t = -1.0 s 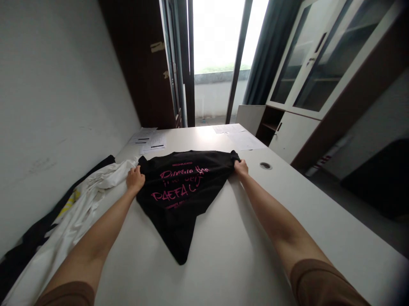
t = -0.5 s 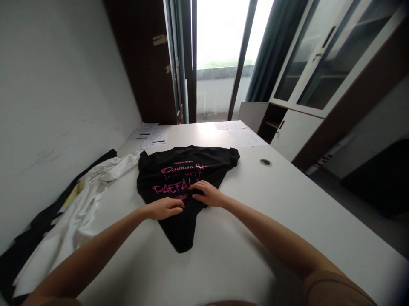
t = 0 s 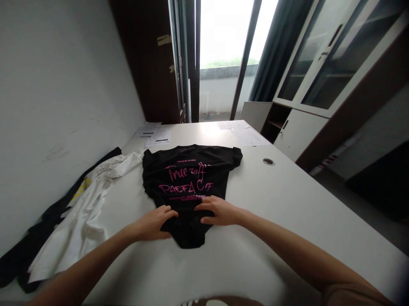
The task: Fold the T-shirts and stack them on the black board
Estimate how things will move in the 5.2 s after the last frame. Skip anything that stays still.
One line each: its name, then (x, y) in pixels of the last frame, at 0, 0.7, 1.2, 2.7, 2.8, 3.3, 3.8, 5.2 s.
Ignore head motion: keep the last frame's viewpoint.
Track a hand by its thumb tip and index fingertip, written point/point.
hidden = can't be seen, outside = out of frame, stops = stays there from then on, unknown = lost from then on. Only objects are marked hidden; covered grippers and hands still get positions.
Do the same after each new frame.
black T-shirt with pink lettering: (187, 191) (188, 201) (189, 209) (192, 212) (191, 211) (192, 205) (191, 198) (190, 194)
left hand: (169, 235)/(178, 218) (141, 256)/(148, 256) (122, 271)/(128, 273) (178, 160)/(175, 154) (178, 159)/(175, 154) (178, 154)/(176, 150) (176, 151)/(175, 148) (144, 154)/(139, 154)
right hand: (202, 222)/(197, 214) (240, 243)/(242, 242) (269, 260)/(275, 261) (201, 155)/(203, 150) unknown

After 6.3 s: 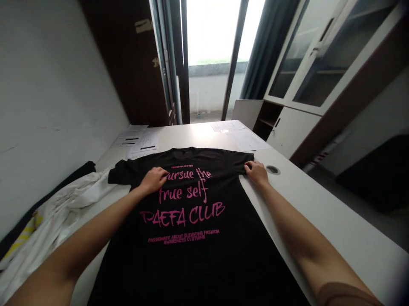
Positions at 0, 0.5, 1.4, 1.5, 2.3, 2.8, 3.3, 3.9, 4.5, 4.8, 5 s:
left hand: (166, 179)/(167, 176) outside/(281, 305) outside outside outside/(91, 304) outside (163, 230)/(165, 218) (175, 189)/(170, 179) (178, 186)/(175, 175) (169, 179)/(165, 172) (155, 179)/(149, 172)
right hand: (246, 166)/(246, 165) (246, 174)/(247, 169) (246, 173)/(248, 168) (248, 173)/(249, 168) (228, 175)/(228, 168) (196, 180)/(196, 172) (204, 180)/(206, 172) (206, 181)/(212, 171) unknown

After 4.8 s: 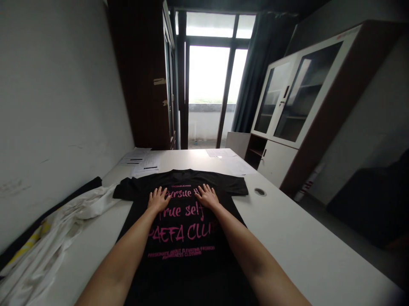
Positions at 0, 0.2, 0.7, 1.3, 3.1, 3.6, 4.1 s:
left hand: (170, 196)/(166, 190) (156, 195)/(151, 189) (178, 193)/(176, 186) (167, 182)/(163, 177) (131, 186)/(124, 188) (142, 177)/(143, 178) (174, 170)/(172, 168)
right hand: (196, 194)/(200, 187) (208, 192)/(213, 186) (194, 190)/(196, 183) (203, 181)/(206, 176) (238, 188)/(241, 184) stops

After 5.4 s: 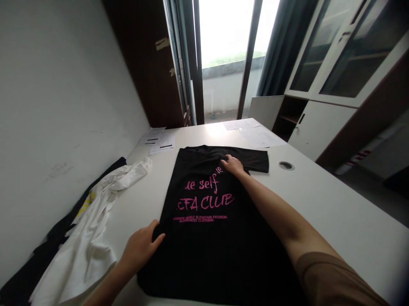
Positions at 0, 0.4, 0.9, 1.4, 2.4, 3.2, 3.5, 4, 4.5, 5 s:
black T-shirt with pink lettering: (206, 207) (206, 204) (208, 203) (215, 204) (213, 203) (216, 204) (215, 203) (216, 202) (212, 198) (215, 201)
left hand: (162, 233)/(160, 225) (172, 251)/(170, 248) (196, 255)/(192, 252) (225, 277)/(229, 258) (195, 179)/(198, 178) (197, 154)/(191, 151) (194, 152)/(189, 149) (206, 167)/(206, 161) unknown
right hand: (221, 161)/(226, 156) (209, 159)/(212, 153) (206, 140)/(201, 138) (217, 145)/(216, 142) (217, 160)/(217, 155) (208, 169)/(208, 164) (208, 170)/(208, 164) (207, 176)/(206, 168) (213, 274)/(194, 245) outside/(185, 283)

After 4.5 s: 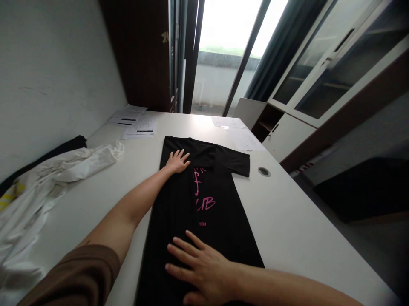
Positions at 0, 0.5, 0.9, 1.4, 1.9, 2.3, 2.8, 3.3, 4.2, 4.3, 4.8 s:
black T-shirt with pink lettering: (195, 204) (196, 205) (197, 207) (196, 204) (197, 203) (197, 204) (192, 209) (182, 210) stops
right hand: (186, 303)/(167, 267) outside outside/(180, 304) (246, 168)/(253, 170) (240, 160)/(241, 155) (236, 158)/(234, 151) (226, 143)/(224, 139) (180, 140)/(181, 134) (158, 160)/(155, 155) (157, 159)/(156, 153) (161, 155)/(162, 153)

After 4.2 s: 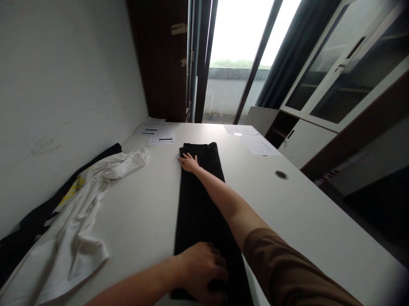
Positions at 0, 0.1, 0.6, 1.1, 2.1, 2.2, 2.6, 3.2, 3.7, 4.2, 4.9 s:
left hand: (223, 305)/(219, 283) outside/(221, 284) (223, 288)/(218, 283) (227, 290)/(222, 283) (229, 294)/(226, 285) (229, 294)/(226, 284) (229, 293)/(226, 284) (232, 273)/(230, 271) (228, 268)/(233, 243) (223, 269)/(226, 236) (196, 223)/(204, 211)
right hand: (181, 164)/(178, 159) (181, 162)/(179, 157) (184, 159)/(184, 158) (189, 150)/(188, 152) (184, 150)/(184, 149) (187, 149)/(187, 148) (198, 150)/(203, 148) (198, 154)/(197, 151) (188, 167)/(187, 159) (217, 186)/(209, 179) (238, 296)/(218, 270)

